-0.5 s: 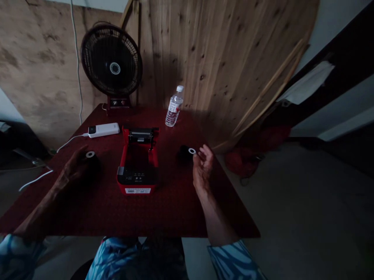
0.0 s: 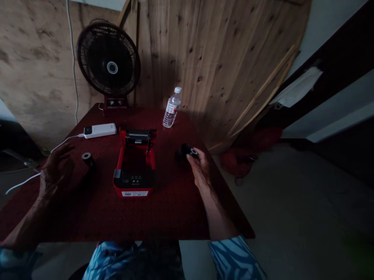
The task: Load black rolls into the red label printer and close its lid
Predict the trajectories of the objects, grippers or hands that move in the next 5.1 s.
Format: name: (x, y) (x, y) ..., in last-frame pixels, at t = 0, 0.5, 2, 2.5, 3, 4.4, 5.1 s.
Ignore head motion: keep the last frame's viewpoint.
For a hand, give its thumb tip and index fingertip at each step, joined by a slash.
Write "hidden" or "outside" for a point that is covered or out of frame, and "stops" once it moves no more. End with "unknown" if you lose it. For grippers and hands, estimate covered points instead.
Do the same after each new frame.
black roll with white core: (191, 153) (174, 185) (125, 165) (129, 166) hidden hidden hidden
left hand: (75, 158)/(73, 145) (124, 261)/(140, 251) (127, 166)/(136, 154) (119, 159)/(135, 158) unknown
right hand: (187, 155)/(191, 149) (181, 188)/(176, 170) (180, 182)/(176, 177) (178, 186)/(173, 180) (178, 185)/(173, 181) (163, 153)/(154, 155) (162, 168)/(153, 166)

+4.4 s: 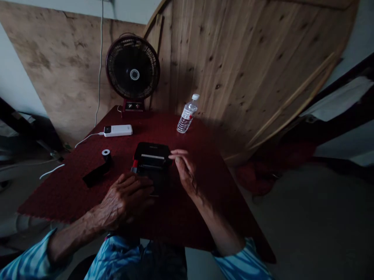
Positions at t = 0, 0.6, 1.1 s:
left hand: (149, 197)/(155, 191) (145, 189)/(145, 165) (136, 166)/(136, 158)
right hand: (179, 156)/(170, 157) (176, 171)/(167, 168) (177, 167)/(169, 163)

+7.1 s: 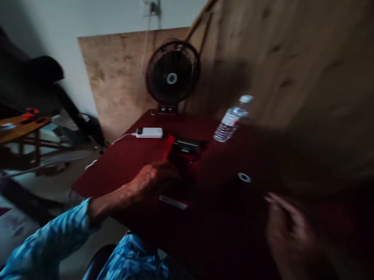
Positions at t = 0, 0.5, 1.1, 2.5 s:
left hand: (178, 180)/(183, 181) (168, 198)/(181, 198) (169, 205)/(185, 205) (164, 170)/(164, 155)
right hand: (279, 207)/(274, 199) (245, 190)/(240, 174) (213, 173)/(203, 165) (210, 184)/(203, 173)

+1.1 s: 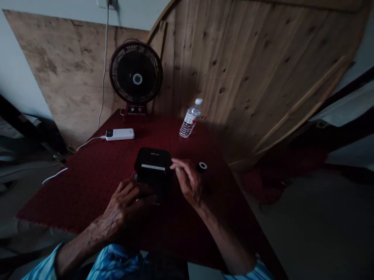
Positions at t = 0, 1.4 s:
left hand: (144, 204)/(159, 200) (137, 171)/(136, 156)
right hand: (179, 167)/(171, 161) (178, 176)/(172, 167)

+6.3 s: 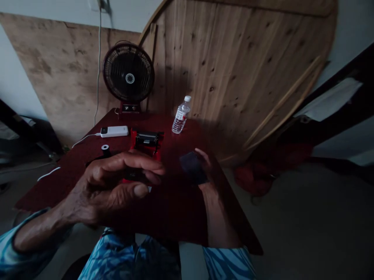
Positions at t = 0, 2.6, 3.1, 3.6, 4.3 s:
black roll with white core: (195, 166) (185, 165) (185, 165) (184, 164) (163, 184)

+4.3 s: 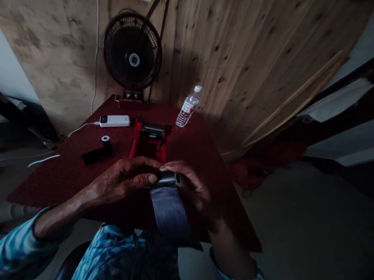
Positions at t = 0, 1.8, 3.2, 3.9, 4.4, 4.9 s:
red label printer with black lid: (149, 149) (149, 149) (149, 149) (148, 160) stops
black roll with white core: (167, 180) (142, 158) (148, 158) stops
left hand: (157, 177)/(164, 170) (143, 152)/(148, 156) (139, 182)/(148, 181) (136, 180)/(142, 165) (128, 171)/(135, 157) (129, 158)/(130, 142)
right hand: (176, 187)/(165, 171) (178, 169)/(172, 165) (180, 157)/(177, 151) (174, 161)/(164, 159) (173, 164)/(162, 162) (173, 160)/(164, 156)

